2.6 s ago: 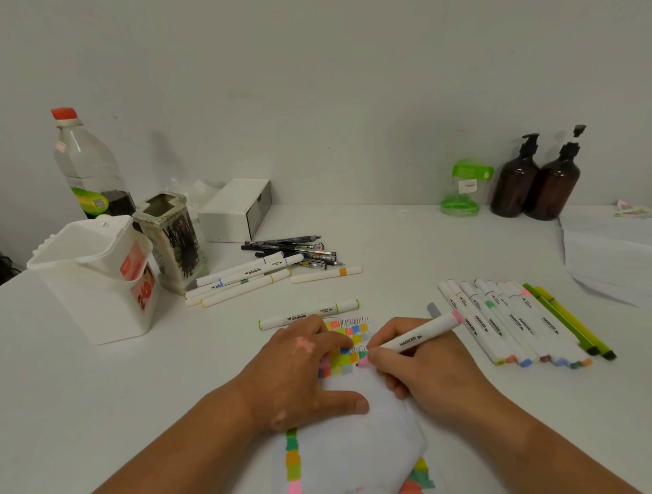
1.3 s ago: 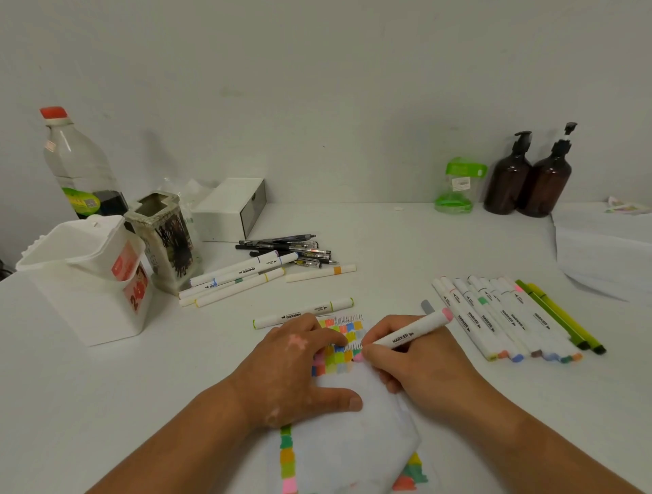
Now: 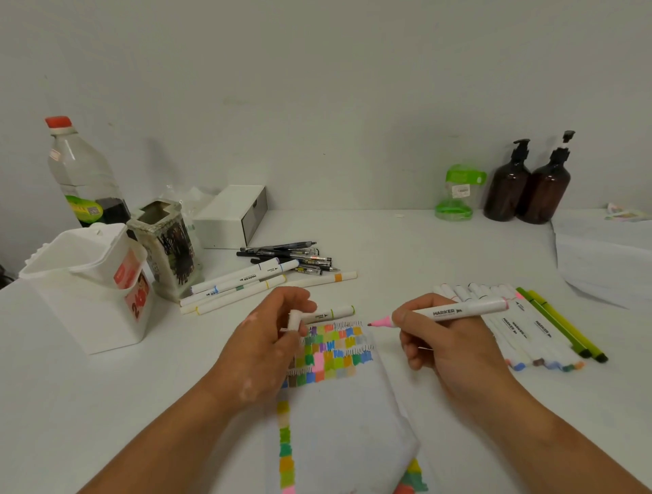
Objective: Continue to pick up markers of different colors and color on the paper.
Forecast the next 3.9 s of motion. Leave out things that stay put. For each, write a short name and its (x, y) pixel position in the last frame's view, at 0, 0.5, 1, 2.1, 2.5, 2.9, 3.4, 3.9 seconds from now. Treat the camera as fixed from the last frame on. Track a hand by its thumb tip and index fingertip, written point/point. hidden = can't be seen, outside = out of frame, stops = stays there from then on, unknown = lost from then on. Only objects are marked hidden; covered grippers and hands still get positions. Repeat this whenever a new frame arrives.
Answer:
white marker with pink tip: (443, 313) (437, 315) (410, 326) (410, 329) (429, 325) hidden hidden hidden
white marker with green tip: (324, 316) (324, 316) (324, 316) (324, 316) (323, 310) (347, 276) (372, 304) (375, 325)
left hand: (293, 329)/(314, 300) (329, 335)/(335, 318) (342, 341)/(353, 328) (280, 314)/(287, 300) (284, 318)/(289, 305) (328, 321)/(337, 314) (345, 345)/(339, 322) (339, 347)/(341, 341)
right hand: (393, 317)/(398, 322) (391, 317)/(395, 317) (376, 335)/(376, 331) (408, 336)/(416, 338) (427, 329)/(442, 335) (375, 324)/(376, 322) (373, 338)/(364, 330) (364, 348)/(374, 325)

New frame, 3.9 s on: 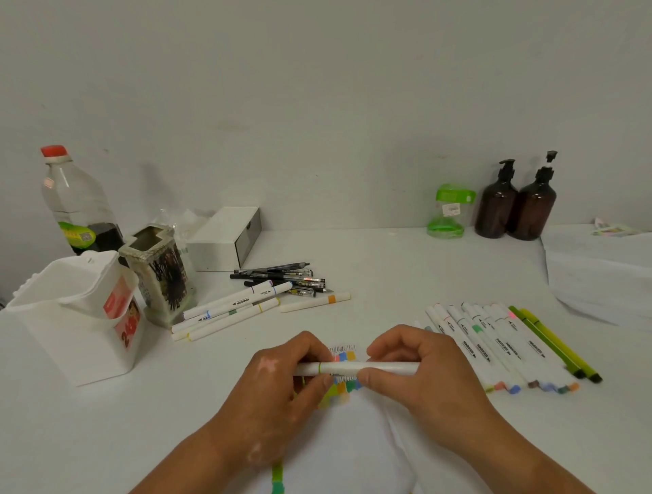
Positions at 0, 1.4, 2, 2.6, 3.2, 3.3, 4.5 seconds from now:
white marker with green tip: (357, 369) (399, 369) (400, 369) (402, 367) (435, 340) (430, 341) (392, 357)
left hand: (331, 375)/(334, 369) (357, 434)/(339, 362) (358, 430)/(339, 366) (358, 431)/(339, 364) (309, 368)/(316, 351) (281, 359)/(306, 345) (330, 369)/(346, 356)
right hand: (356, 375)/(366, 352) (360, 384)/(358, 380) (364, 386)/(360, 384) (367, 385)/(365, 383) (391, 347)/(396, 352) (387, 346)/(391, 349) (362, 363)/(365, 361)

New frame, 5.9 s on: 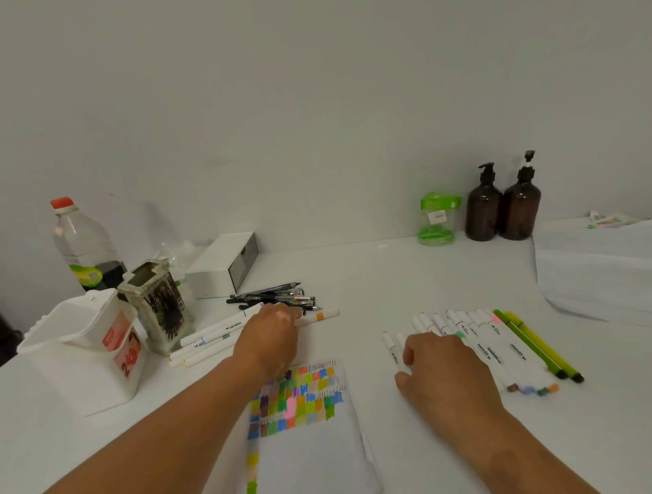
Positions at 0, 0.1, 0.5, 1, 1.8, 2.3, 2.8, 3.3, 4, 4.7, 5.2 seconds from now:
white marker with green tip: (394, 352) (394, 351) (387, 350) (376, 349) (376, 349) (376, 349) (376, 349) (376, 349) hidden hidden hidden
white marker with orange band: (310, 319) (309, 320) (301, 318) (287, 381) (338, 384) (374, 379) (368, 389) (371, 383) (384, 369) (370, 358) (346, 378)
left hand: (289, 323)/(301, 320) (290, 320)/(298, 323) (296, 326)/(304, 325) (305, 392)/(297, 387) (309, 390)/(324, 392) (335, 444)/(322, 379) (330, 445)/(321, 382) (331, 444)/(321, 383) (330, 443)/(320, 380) (297, 389)/(294, 389) (305, 394)/(303, 395)
right hand: (402, 360)/(403, 357) (398, 359)/(402, 356) (372, 364)/(377, 357) (304, 413)/(305, 384) (309, 395)/(315, 390) (344, 397)/(344, 397) (335, 407)/(337, 402) (342, 401)/(341, 401) (354, 381)/(352, 386) (352, 365)/(352, 368) (329, 384)/(328, 383)

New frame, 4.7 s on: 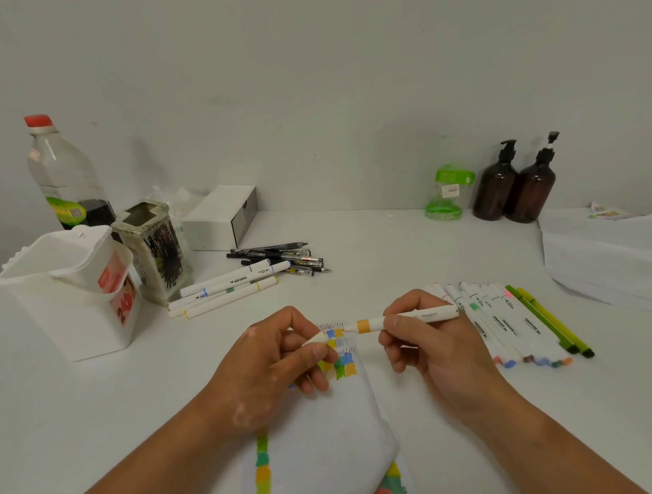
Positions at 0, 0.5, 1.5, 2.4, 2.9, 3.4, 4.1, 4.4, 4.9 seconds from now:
white marker with orange band: (404, 319) (379, 337) (403, 335) hidden hidden hidden hidden hidden hidden
white marker with yellow tip: (231, 296) (231, 296) (238, 294) (282, 272) (294, 320) (338, 338) (401, 325) (406, 323) (378, 348)
paper with colored squares: (321, 416) (321, 416) (321, 416) (321, 416) (321, 416) (321, 416) (318, 414) (338, 409) (352, 423)
left hand: (323, 344)/(316, 346) (333, 351)/(331, 351) (224, 314)/(222, 295) (265, 299)/(270, 295) (319, 341)/(319, 325) (315, 347)/(327, 336) (309, 413)/(301, 346) (318, 425)/(313, 344) (322, 433)/(321, 347)
right hand: (386, 324)/(387, 327) (363, 341)/(363, 340) (397, 336)/(405, 335) (375, 339)/(382, 336) (340, 351)/(345, 336) (362, 332)/(366, 321) (387, 322)/(392, 333) (384, 329)/(367, 335) (329, 370)/(330, 365)

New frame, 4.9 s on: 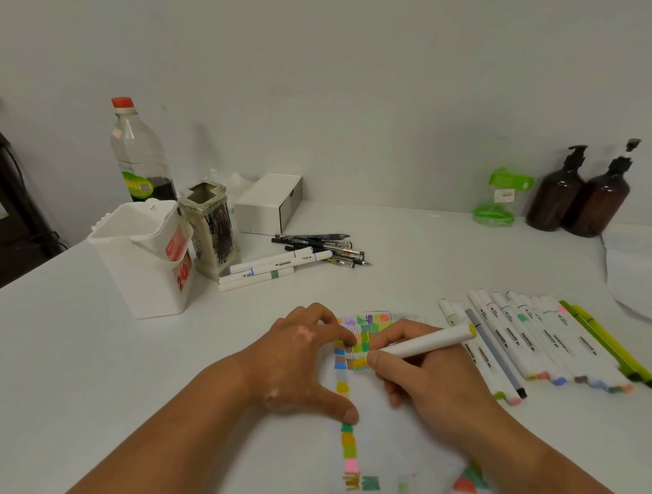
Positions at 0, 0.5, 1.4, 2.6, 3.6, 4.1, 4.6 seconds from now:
white marker with yellow tip: (423, 343) (410, 352) (414, 346) (454, 323) (406, 377) (454, 330) (457, 319)
left hand: (358, 417)/(360, 336) (359, 419)/(361, 338) (360, 418)/(360, 338) (361, 345)/(362, 327) (357, 343)/(365, 319) (316, 323)/(316, 307) (265, 271)/(274, 256)
right hand: (371, 358)/(371, 354) (367, 367)/(366, 363) (370, 361)/(373, 362) (413, 325)/(412, 323) (386, 372)/(388, 356) (444, 333)/(456, 333) (441, 325)/(453, 326)

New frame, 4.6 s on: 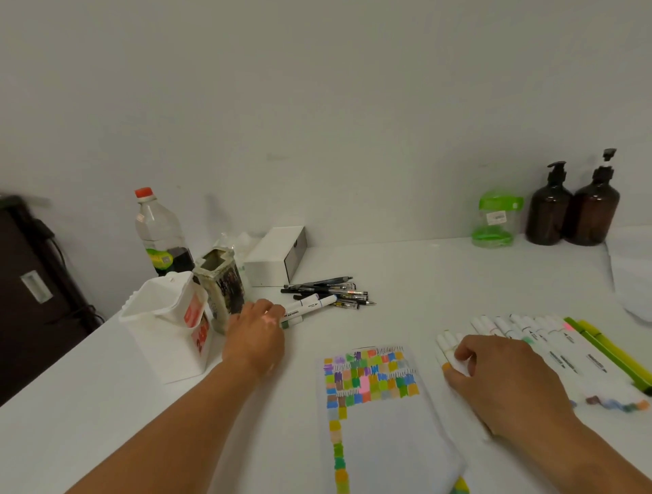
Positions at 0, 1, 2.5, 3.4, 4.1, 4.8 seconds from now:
white marker with blue tip: (305, 311) (313, 319) (362, 367) (405, 373) (397, 380) (400, 374)
left hand: (275, 324)/(282, 308) (297, 330)/(294, 318) (332, 374)/(344, 388) (359, 441)/(354, 376) stops
right hand: (442, 358)/(454, 358) (431, 362)/(439, 357) (357, 372)/(358, 366) (360, 394)/(357, 393) (357, 400)/(353, 394) (361, 398)/(362, 400)

